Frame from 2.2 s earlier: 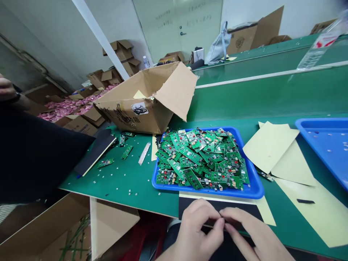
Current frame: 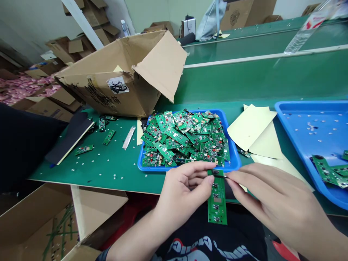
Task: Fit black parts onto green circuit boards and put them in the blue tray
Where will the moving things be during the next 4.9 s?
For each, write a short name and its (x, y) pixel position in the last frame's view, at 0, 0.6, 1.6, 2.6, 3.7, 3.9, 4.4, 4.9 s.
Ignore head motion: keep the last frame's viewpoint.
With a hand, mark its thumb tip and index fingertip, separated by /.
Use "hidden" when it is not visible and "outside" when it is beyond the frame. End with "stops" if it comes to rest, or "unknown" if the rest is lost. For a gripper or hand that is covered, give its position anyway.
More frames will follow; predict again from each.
green circuit board: (217, 198) (213, 200) (214, 163) (219, 188) (217, 189) (217, 183) (214, 170) (201, 169)
black foam strip: (220, 175) (219, 176) (229, 172) (227, 184) (231, 178) (229, 178) (221, 176) (218, 169)
left hand: (213, 179)/(218, 168) (214, 180)/(221, 175) (212, 175)/(219, 157) (220, 201)/(226, 183) (223, 206)/(228, 182) (224, 199)/(228, 177) (218, 180)/(215, 160) (208, 177)/(201, 162)
right hand: (232, 181)/(228, 184) (236, 178)/(227, 178) (236, 175)/(233, 145) (234, 187)/(230, 196) (239, 169)/(241, 181) (239, 176)/(241, 189) (239, 191)/(223, 188) (242, 185)/(234, 162)

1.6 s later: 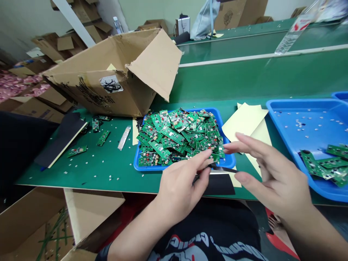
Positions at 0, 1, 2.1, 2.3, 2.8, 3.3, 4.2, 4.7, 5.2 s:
green circuit board: (209, 161) (214, 184) (213, 185) (212, 180) (209, 168) (196, 167) (210, 175) (212, 171) (206, 177)
black foam strip: (223, 169) (221, 181) (225, 174) (224, 174) (216, 173) (212, 166) (216, 174) (215, 170) (217, 165)
left hand: (208, 172)/(213, 154) (216, 197)/(221, 180) (218, 202)/(223, 178) (219, 195)/(222, 173) (213, 177)/(210, 157) (204, 174)/(196, 160) (211, 176)/(209, 170) (218, 184)/(218, 161) (204, 173)/(221, 165)
right hand: (229, 172)/(227, 142) (228, 183)/(224, 191) (233, 166)/(235, 177) (233, 172)/(235, 185) (233, 187)/(218, 185) (236, 181)/(227, 159) (217, 177)/(220, 184) (225, 170)/(213, 171) (229, 171)/(220, 173)

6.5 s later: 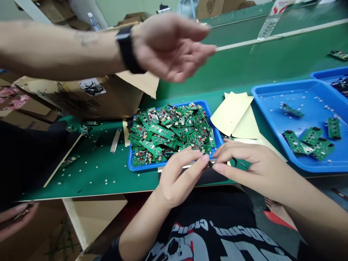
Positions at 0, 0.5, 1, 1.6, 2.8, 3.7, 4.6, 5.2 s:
green circuit board: (209, 164) (210, 167) (211, 171) (205, 162) (276, 155) (309, 149) stops
black foam strip: (229, 159) (212, 166) (216, 166) (220, 158) (324, 154) (251, 160) (220, 159) (221, 158)
left hand: (201, 168)/(211, 160) (205, 170)/(207, 160) (209, 175)/(214, 161) (203, 165)/(209, 147) (289, 142)/(288, 139) (247, 157)/(244, 161) (203, 183)/(205, 181) (184, 158)/(184, 150)
right hand: (214, 167)/(214, 173) (214, 173)/(221, 179) (212, 173)/(220, 180) (211, 156)/(210, 162) (320, 159)/(314, 150) (252, 169)/(241, 156) (254, 161)/(242, 142) (223, 160)/(223, 167)

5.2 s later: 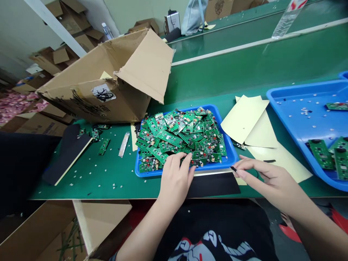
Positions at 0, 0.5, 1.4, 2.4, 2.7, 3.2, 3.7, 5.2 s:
green circuit board: (190, 162) (204, 172) (219, 181) (225, 188) (223, 188) (221, 192) (230, 163) (219, 170)
black foam strip: (234, 169) (226, 165) (251, 170) (224, 168) (225, 167) (226, 172) (251, 164) (247, 161)
left hand: (193, 166)/(193, 158) (193, 172)/(201, 172) (220, 174)/(213, 157) (223, 173)/(226, 164) (219, 171)/(227, 163) (224, 176)/(225, 163) (219, 174)/(227, 162) (220, 174)/(220, 166)
right hand: (237, 172)/(237, 179) (223, 171)/(223, 166) (236, 170)/(235, 176) (240, 170)/(236, 177) (241, 169)/(235, 173) (242, 169)/(227, 172) (280, 160)/(346, 121) (260, 186)/(247, 177)

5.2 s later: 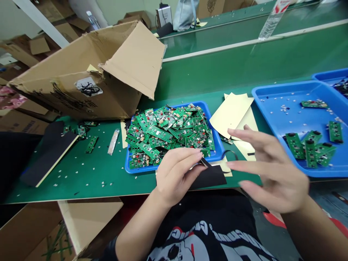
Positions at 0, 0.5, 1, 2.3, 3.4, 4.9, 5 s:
green circuit board: (203, 162) (209, 165) (209, 168) (198, 171) (209, 165) stops
black foam strip: (228, 153) (225, 166) (226, 163) (211, 156) (234, 165) (220, 161) (217, 159)
left hand: (205, 166)/(204, 158) (205, 169)/(208, 165) (204, 171)/(206, 166) (196, 160)/(208, 154) (212, 171)/(217, 156) (206, 162)/(215, 145) (207, 162)/(216, 147)
right hand: (240, 175)/(227, 167) (215, 168)/(213, 173) (214, 166)/(219, 176) (219, 157)/(216, 160) (252, 161)/(239, 143) (213, 158)/(211, 165) (214, 158)/(212, 165)

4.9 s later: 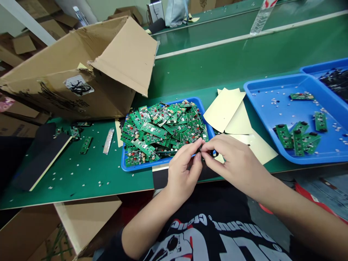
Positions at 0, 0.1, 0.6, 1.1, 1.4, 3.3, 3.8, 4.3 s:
green circuit board: (200, 155) (201, 156) (217, 149) (263, 149) (299, 130) hidden hidden hidden
black foam strip: (212, 153) (210, 152) (257, 147) (300, 142) (318, 144) hidden hidden (183, 173)
left hand: (199, 156)/(207, 138) (200, 155)/(208, 140) (220, 148)/(226, 141) (268, 133)/(269, 131) (300, 128)/(306, 124) unknown
right hand: (206, 151)/(204, 158) (207, 151)/(205, 158) (226, 146)/(225, 152) (303, 144)/(296, 139) (319, 147)/(313, 142) unknown

